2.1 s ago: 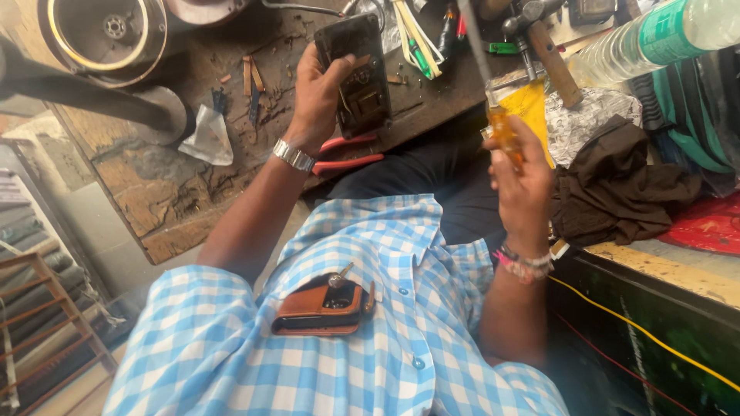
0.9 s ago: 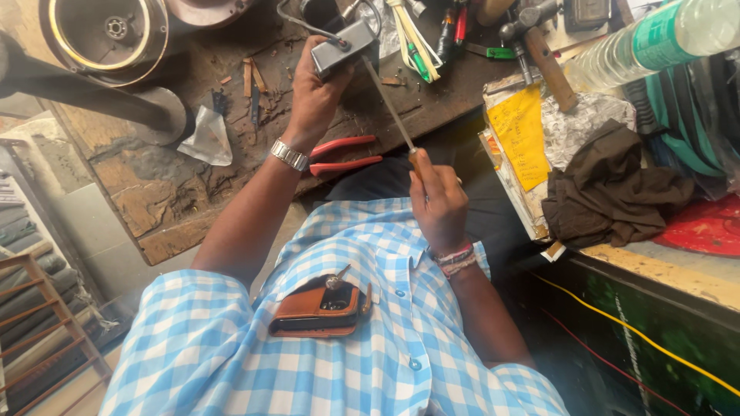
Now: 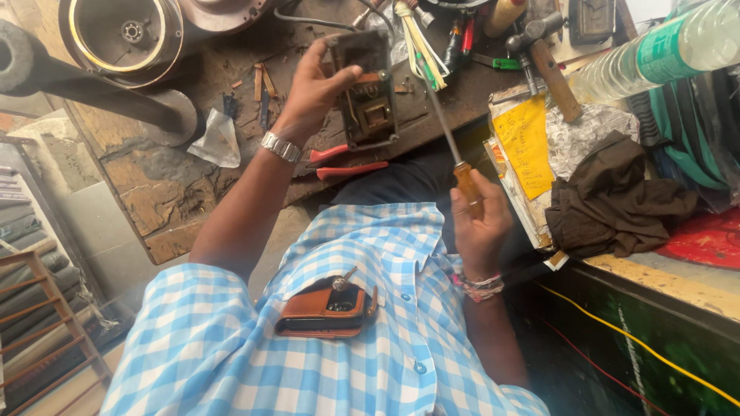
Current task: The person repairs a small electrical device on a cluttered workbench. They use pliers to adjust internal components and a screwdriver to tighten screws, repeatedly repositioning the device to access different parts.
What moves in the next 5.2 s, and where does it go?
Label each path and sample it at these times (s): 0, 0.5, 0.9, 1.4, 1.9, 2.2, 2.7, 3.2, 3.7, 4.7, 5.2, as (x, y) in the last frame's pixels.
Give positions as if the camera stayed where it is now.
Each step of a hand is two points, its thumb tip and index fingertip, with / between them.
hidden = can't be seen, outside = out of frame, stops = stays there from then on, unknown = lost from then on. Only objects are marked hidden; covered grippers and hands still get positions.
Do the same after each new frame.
open metal electrical device: (364, 90) (369, 86) (367, 88) (378, 93) (381, 90) (382, 90) (383, 93) (381, 92) (382, 95) stops
orange-handled screwdriver: (452, 147) (488, 137) (454, 156) (470, 152) (463, 152) (462, 148) (459, 126) (447, 112) (439, 103) (457, 89) (457, 88)
left hand: (355, 73)/(346, 42) (357, 94)/(335, 35) (354, 92)/(323, 26) (370, 74)/(369, 75) (365, 70)/(363, 69) (362, 74)/(360, 75) (370, 82)/(370, 73) (379, 79)/(375, 74) (383, 77)/(375, 72) (385, 78)/(382, 70) (387, 75)/(384, 68)
right hand: (453, 190)/(470, 173) (494, 180)/(523, 176) (470, 189)/(503, 178) (481, 176)/(520, 164) (472, 176)/(509, 164) (471, 174)/(508, 160) (468, 152)/(509, 133) (456, 138)/(492, 113) (445, 122)/(478, 90) (466, 94)/(513, 73) (466, 93)/(511, 69)

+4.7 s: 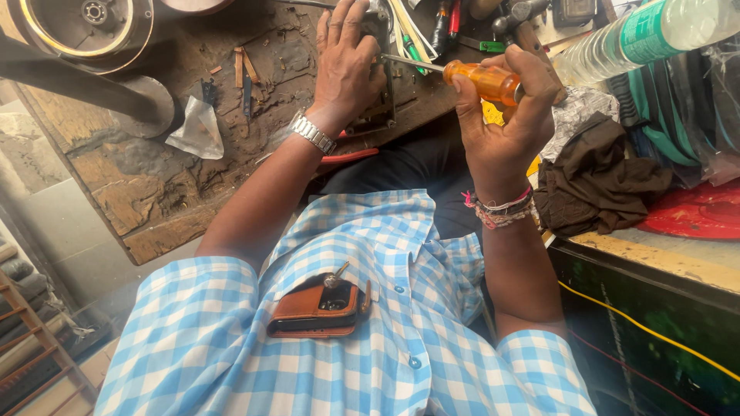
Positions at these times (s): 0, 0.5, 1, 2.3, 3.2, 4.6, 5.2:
orange-handled screwdriver: (451, 72) (450, 70) (427, 59) (426, 59) (427, 58) (431, 54) (431, 54)
right hand: (460, 77)/(510, 53) (460, 75)/(507, 48) (433, 73)/(454, 30) (413, 72)/(432, 15) (415, 74)/(435, 13) (417, 70)/(433, 16) (423, 60)/(439, 15)

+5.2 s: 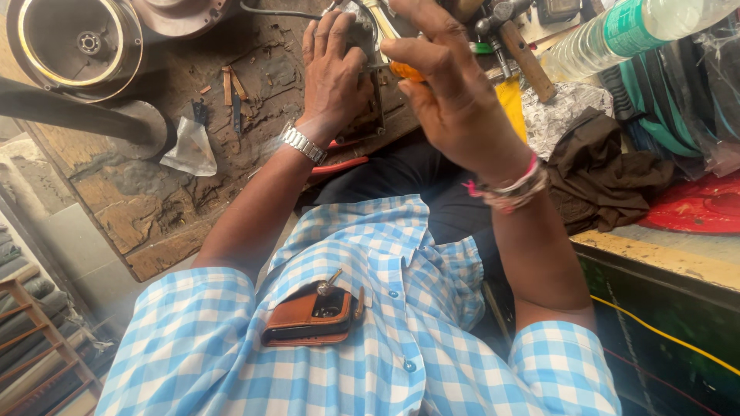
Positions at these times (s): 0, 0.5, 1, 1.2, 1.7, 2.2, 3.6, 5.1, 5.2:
open metal electrical device: (364, 88) (366, 87) (365, 87) (365, 88) (364, 88) (364, 87) (364, 91) (344, 88) (344, 88)
orange-handled screwdriver: (398, 68) (399, 69) (393, 63) (383, 65) (385, 75) (396, 70) (390, 69) (476, 69) (473, 64)
left hand: (363, 74)/(357, 65) (361, 70)/(356, 67) (363, 75)/(357, 66) (364, 73)/(356, 66) (364, 68)/(358, 65) (361, 71)/(357, 66) (366, 76)/(357, 73) (288, 70)/(294, 69) (294, 69)/(302, 72)
right hand: (393, 74)/(399, 33) (406, 68)/(402, 32) (395, 74)/(394, 45) (392, 64)/(381, 34) (390, 74)/(384, 44) (405, 70)/(399, 46) (398, 60)/(391, 32) (485, 112)/(496, 80) (480, 109)/(489, 73)

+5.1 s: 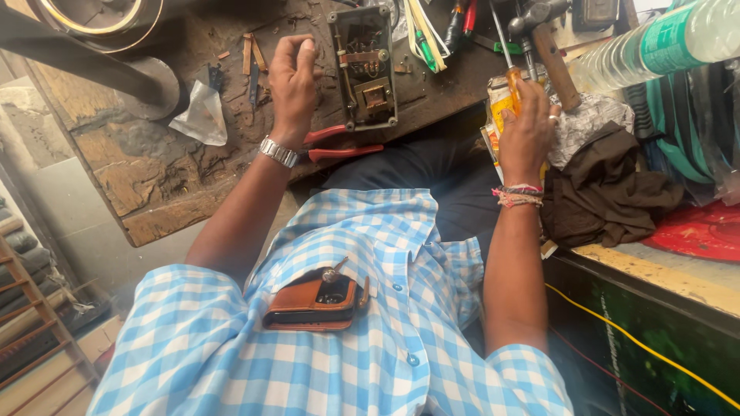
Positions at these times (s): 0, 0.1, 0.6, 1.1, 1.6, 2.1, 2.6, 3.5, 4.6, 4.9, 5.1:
open metal electrical device: (364, 69) (364, 69) (366, 70) (358, 72) (351, 71) (341, 61) (353, 55) (353, 45) (355, 51) stops
orange-handled screwdriver: (511, 67) (508, 62) (494, 58) (477, 37) stops
red-handled pliers: (324, 144) (324, 144) (324, 144) (324, 144) (324, 144) (324, 144) (308, 148) (399, 105) (393, 98) stops
left hand: (309, 43)/(314, 42) (315, 42)/(323, 46) (351, 85)/(337, 58) (341, 71)/(334, 42) (333, 69)/(333, 33) (322, 69)/(327, 41) (338, 50)/(338, 13) (356, 60)/(359, 15) (350, 58)/(354, 12) stops
right hand: (503, 114)/(520, 83) (498, 110)/(514, 74) (482, 105)/(498, 79) (388, 137)/(389, 115) (410, 130)/(413, 109) (461, 91)/(462, 68) (326, 160)/(330, 150) (404, 148)/(422, 103) (400, 143)/(418, 100) (399, 142)/(413, 98) (400, 141)/(416, 92)

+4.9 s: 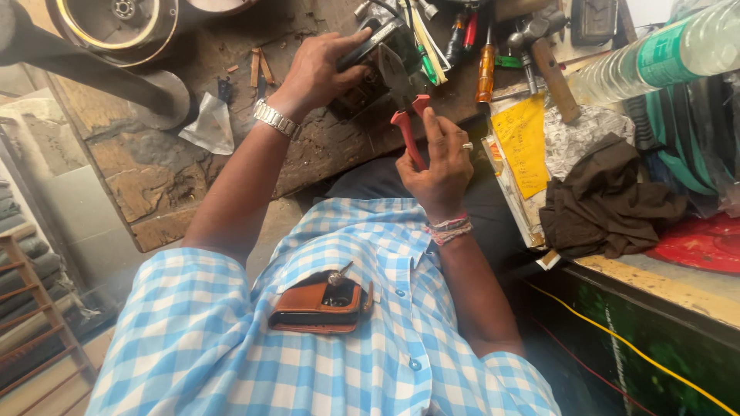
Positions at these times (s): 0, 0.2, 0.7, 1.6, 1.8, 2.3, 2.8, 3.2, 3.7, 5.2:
open metal electrical device: (370, 66) (372, 65) (369, 67) (365, 61) (351, 53) (352, 52) (359, 42) (361, 37) (363, 35) (356, 41)
red-handled pliers: (409, 110) (406, 107) (399, 104) (412, 137) (400, 148) (398, 147) (422, 99) (411, 75) (405, 62) (412, 79)
left hand: (362, 73)/(367, 29) (362, 73)/(370, 30) (359, 69)/(366, 24) (356, 57)/(361, 17) (336, 45)/(342, 22) (335, 44)/(342, 19) outside (391, 0)/(396, 6) outside outside
right hand: (411, 151)/(426, 109) (411, 150)/(428, 103) (403, 145)/(417, 103) (401, 177)/(403, 154) (398, 190)/(397, 173) (395, 188)/(390, 170) (425, 147)/(439, 91) (416, 120)/(414, 76) (413, 110)/(405, 67) (415, 121)/(408, 76)

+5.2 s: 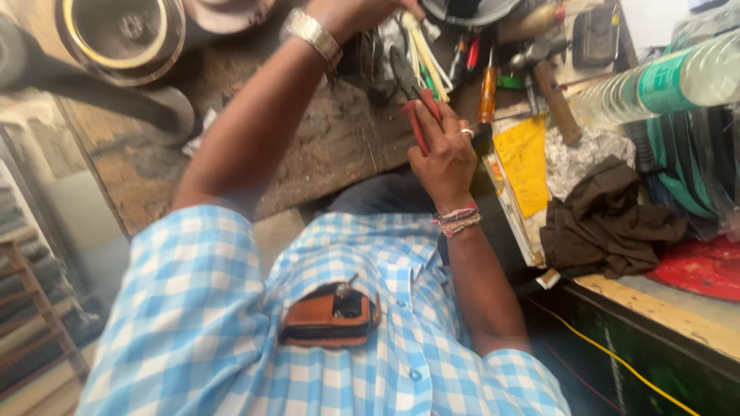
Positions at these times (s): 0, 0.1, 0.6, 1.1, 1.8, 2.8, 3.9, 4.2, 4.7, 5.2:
open metal electrical device: (362, 64) (362, 57) (356, 86) (360, 90) (365, 92) (364, 93) (370, 95) (369, 95) (368, 84) (358, 85)
red-handled pliers: (416, 102) (417, 124) (363, 148) (368, 155) stops
left hand: outside/(414, 9) outside/(380, 16) (334, 79)/(331, 48) (331, 62)/(338, 65) (346, 27)/(342, 28) (346, 31)/(346, 24) (365, 65)/(368, 64) (371, 54)/(374, 48) (362, 65)/(352, 55) (313, 66)/(307, 56)
right hand: (418, 141)/(413, 98) (418, 167)/(413, 126) (392, 160)/(382, 145) (374, 128)/(388, 105) (386, 128)/(393, 100) (385, 127)/(392, 100) (383, 121)/(390, 107) (383, 121)/(390, 106) (386, 117)/(393, 103) (382, 115)/(389, 100)

